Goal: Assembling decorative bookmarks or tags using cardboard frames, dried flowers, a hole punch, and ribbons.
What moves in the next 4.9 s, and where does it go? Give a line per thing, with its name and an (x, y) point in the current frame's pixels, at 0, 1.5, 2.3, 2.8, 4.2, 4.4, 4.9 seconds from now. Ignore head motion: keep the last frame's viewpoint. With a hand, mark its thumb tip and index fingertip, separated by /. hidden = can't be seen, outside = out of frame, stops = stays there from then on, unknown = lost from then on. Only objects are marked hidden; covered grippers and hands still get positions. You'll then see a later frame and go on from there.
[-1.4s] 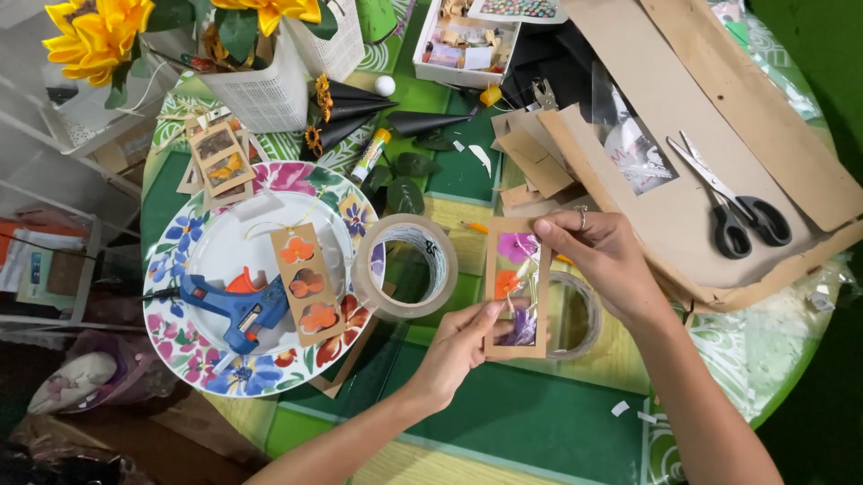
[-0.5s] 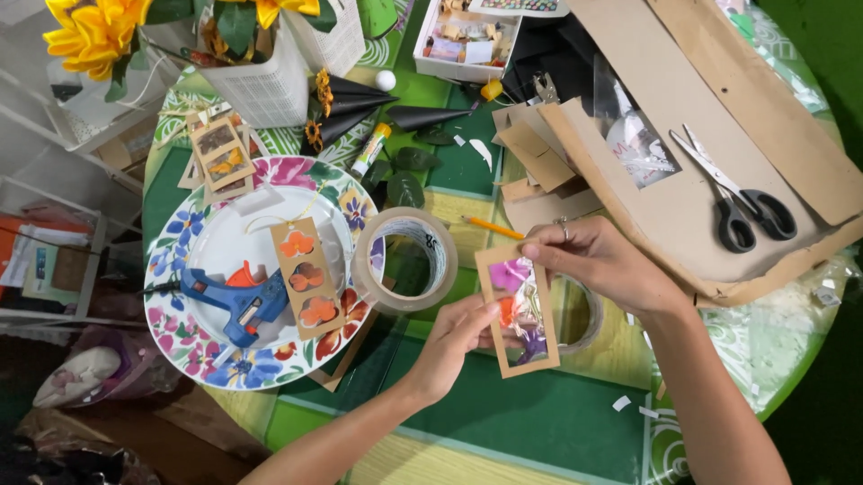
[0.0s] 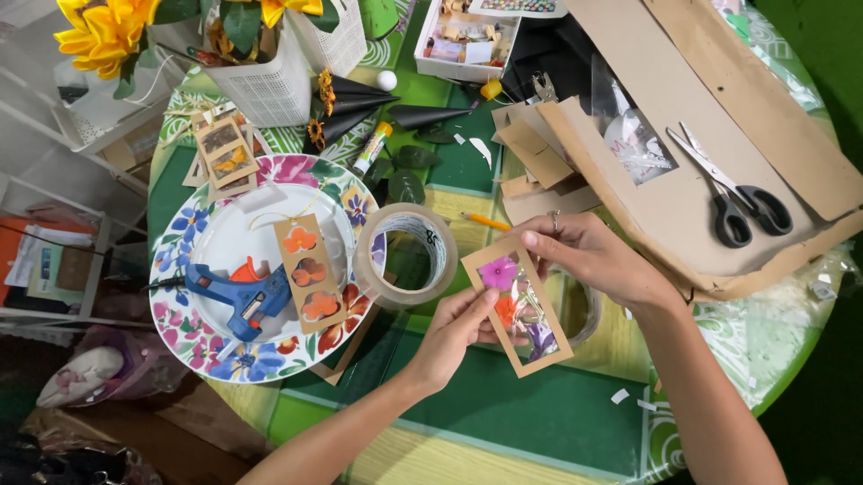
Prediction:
cardboard bookmark with pink, orange and purple flowers: (516, 304) (595, 153) (488, 263) (499, 300) (477, 455) (471, 463) (459, 445)
wide roll of clear tape: (406, 255) (406, 255) (406, 255) (406, 255) (406, 255) (406, 255) (438, 253)
left hand: (499, 287)/(523, 303) (504, 303)/(522, 290) (506, 220)/(511, 215) (524, 254)/(524, 257) (482, 404)/(513, 405) (471, 434)/(465, 439) (449, 399)/(474, 400)
right hand: (522, 237)/(502, 251) (631, 155)/(611, 154) (562, 221)/(547, 241) (528, 246)/(527, 245) (614, 168)/(641, 117) (537, 222)/(527, 180) (465, 285)/(452, 277)

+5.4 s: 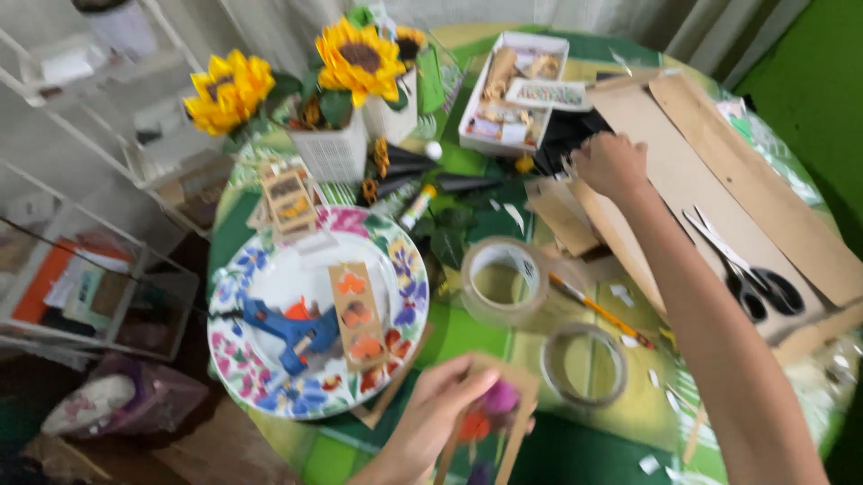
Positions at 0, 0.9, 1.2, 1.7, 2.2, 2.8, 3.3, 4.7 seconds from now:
cardboard bookmark with pink, orange and purple flowers: (483, 428) (488, 277) (514, 287) (543, 304) (518, 304) (526, 317) (521, 315) (508, 335)
metal hole punch: (569, 167) (580, 121) (690, 83) (633, 192) (685, 258) (635, 258) (582, 240) (607, 254)
cardboard scrap with a thin strip: (564, 216) (557, 157) (621, 130) (577, 220) (547, 215) (595, 185) stops
left hand: (494, 370)/(513, 382) (469, 227)/(481, 229) (494, 238)/(509, 238) (532, 265)/(549, 261) (507, 250)/(522, 246) (508, 265)/(518, 261) (506, 266)/(518, 267) (519, 282)/(538, 282)
right hand: (582, 153)/(590, 172) (574, 101)/(595, 102) (694, 43)/(708, 88) (665, 160)/(651, 166) (684, 200)/(667, 200) (630, 194)/(591, 205) (586, 240)/(561, 233) (597, 260)/(577, 279)

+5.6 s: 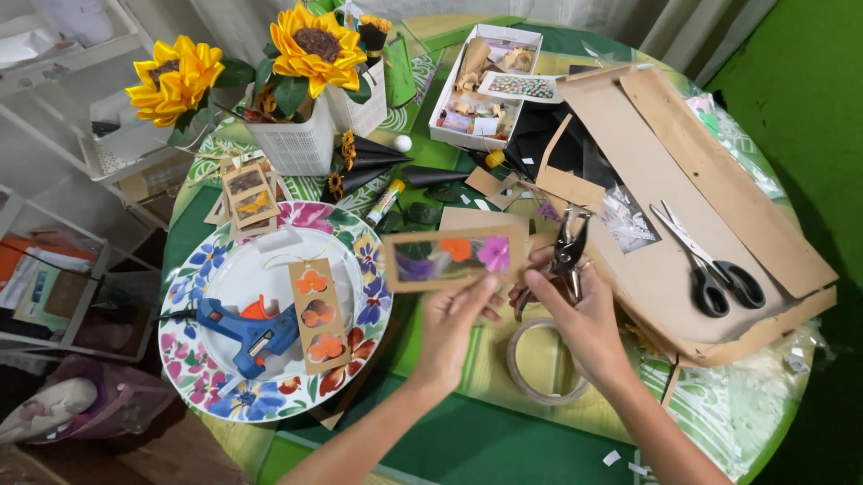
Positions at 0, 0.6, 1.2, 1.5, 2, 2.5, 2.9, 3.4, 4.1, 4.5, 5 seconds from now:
cardboard bookmark with pink, orange and purple flowers: (454, 257) (411, 224) (425, 226) (433, 230) (437, 230) (436, 230) (434, 231) (433, 231) (426, 233) (425, 235) (414, 272)
metal hole punch: (564, 256) (527, 275) (516, 300) (521, 296) (521, 296) (523, 298) (524, 299) (523, 301) (509, 298) stops
left hand: (492, 284)/(500, 281) (441, 263)/(452, 266) (449, 276)/(459, 284) (457, 286)/(453, 302) (460, 289)/(465, 301) (461, 291)/(466, 300) (460, 294)/(463, 305) (461, 293)/(464, 305) (522, 312)/(496, 308) (514, 305)/(469, 342) (519, 313)/(516, 294)
right hand: (529, 274)/(535, 255) (541, 277)/(497, 302) (518, 308)/(521, 343) (516, 305)/(515, 330) (533, 292)/(558, 337) (546, 286)/(533, 331) (543, 283)/(523, 328) (541, 282)/(523, 330) (533, 284)/(541, 332) (527, 281)/(521, 328) (534, 281)/(527, 329)

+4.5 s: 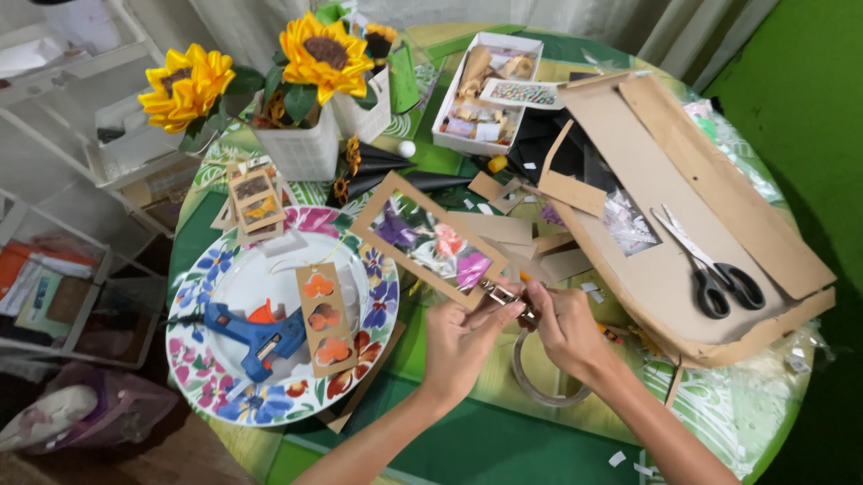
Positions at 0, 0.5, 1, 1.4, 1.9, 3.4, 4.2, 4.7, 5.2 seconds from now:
cardboard bookmark with pink, orange and purple flowers: (430, 240) (418, 277) (434, 269) (420, 258) (437, 250) (513, 370) (511, 360) (504, 396) (501, 397)
metal hole punch: (511, 302) (525, 298) (538, 287) (523, 292) (554, 266) (627, 224) (630, 224) (634, 227) (624, 226)
left hand: (519, 308)/(475, 345) (524, 316)/(521, 297) (486, 288)/(484, 311) (483, 277)/(479, 278) (490, 286)/(481, 270) (520, 332)/(520, 318) (504, 305)/(512, 311) (523, 355)/(528, 349) (514, 339)/(519, 345)
right hand: (531, 285)/(526, 332) (538, 284)/(532, 332) (548, 261)/(541, 322) (518, 316)/(528, 290) (563, 294)/(568, 276) (621, 236)/(627, 219) (629, 232)/(628, 216) (641, 229)/(639, 215) (614, 243)/(610, 226)

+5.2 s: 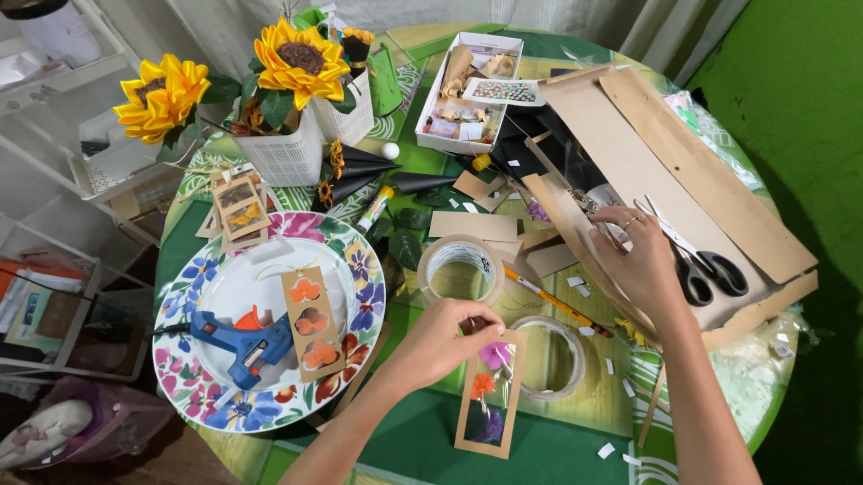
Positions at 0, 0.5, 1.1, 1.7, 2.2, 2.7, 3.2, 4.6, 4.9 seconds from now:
cardboard bookmark with pink, orange and purple flowers: (489, 393) (485, 398) (485, 398) (485, 398) (485, 398) (485, 398) (485, 398) (486, 427) (488, 427)
metal hole punch: (600, 218) (594, 216) (624, 202) (630, 200) (624, 209) (615, 228) stops
pink ribbon: hidden hidden hidden (539, 178) (514, 142) (524, 238) (537, 328) (514, 326) (515, 326)
white ribbon spool: hidden hidden (608, 221) (608, 221) (594, 196) (552, 206) (526, 203) stops
large folded brown cardboard sheet: (667, 189) (665, 188) (685, 177) (691, 183) (689, 188) (687, 192) (676, 200) stops
left hand: (498, 335)/(504, 341) (512, 296)/(507, 305) (522, 184)/(526, 188) (518, 153)/(517, 145) (456, 80)/(447, 80) (498, 198)/(475, 236) (477, 330)/(470, 318) (489, 373)/(485, 364) (488, 374)/(485, 365)
right hand: (596, 236)/(592, 219) (616, 262)/(604, 223) (638, 249)/(634, 193) (640, 243)/(637, 192) (630, 246)/(626, 202) (574, 252)/(596, 204) (573, 325)/(560, 325) (509, 386)/(502, 372) (505, 386)/(502, 376)

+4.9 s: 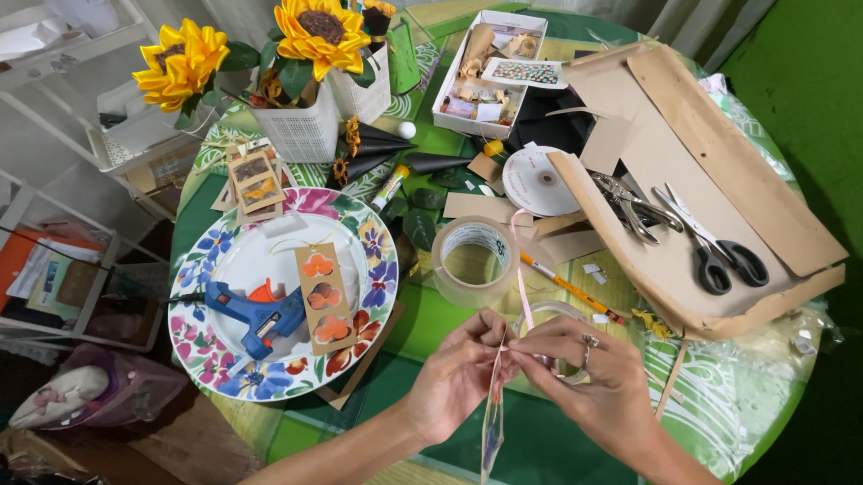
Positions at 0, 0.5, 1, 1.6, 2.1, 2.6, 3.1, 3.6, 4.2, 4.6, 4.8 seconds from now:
cardboard bookmark with pink, orange and purple flowers: (494, 404) (513, 391) (506, 401) (485, 406) (471, 440) (467, 424) (463, 432) (478, 434) (484, 436) (487, 442) (486, 444)
pink ribbon: (526, 303) (525, 303) (527, 316) (525, 304) (514, 360) (505, 341) (506, 336) (510, 335) (505, 322) (509, 328) (511, 329)
left hand: (496, 351)/(493, 343) (514, 355)/(499, 338) (516, 362)/(518, 344) (512, 348)/(523, 342) (489, 399)/(494, 386) (495, 390)/(492, 352) (496, 383)/(503, 354) (508, 382)/(516, 354) (517, 322)/(509, 282) (520, 319)/(511, 288) (525, 323)/(526, 312)
right hand: (513, 362)/(511, 351) (533, 352)/(519, 328) (542, 333)/(534, 326) (522, 351)/(522, 347) (558, 332)/(553, 334) (535, 327)/(530, 311) (530, 322)/(522, 287) (506, 422)/(505, 436) (504, 414)/(514, 435) (503, 422)/(514, 440) (503, 423)/(512, 442)

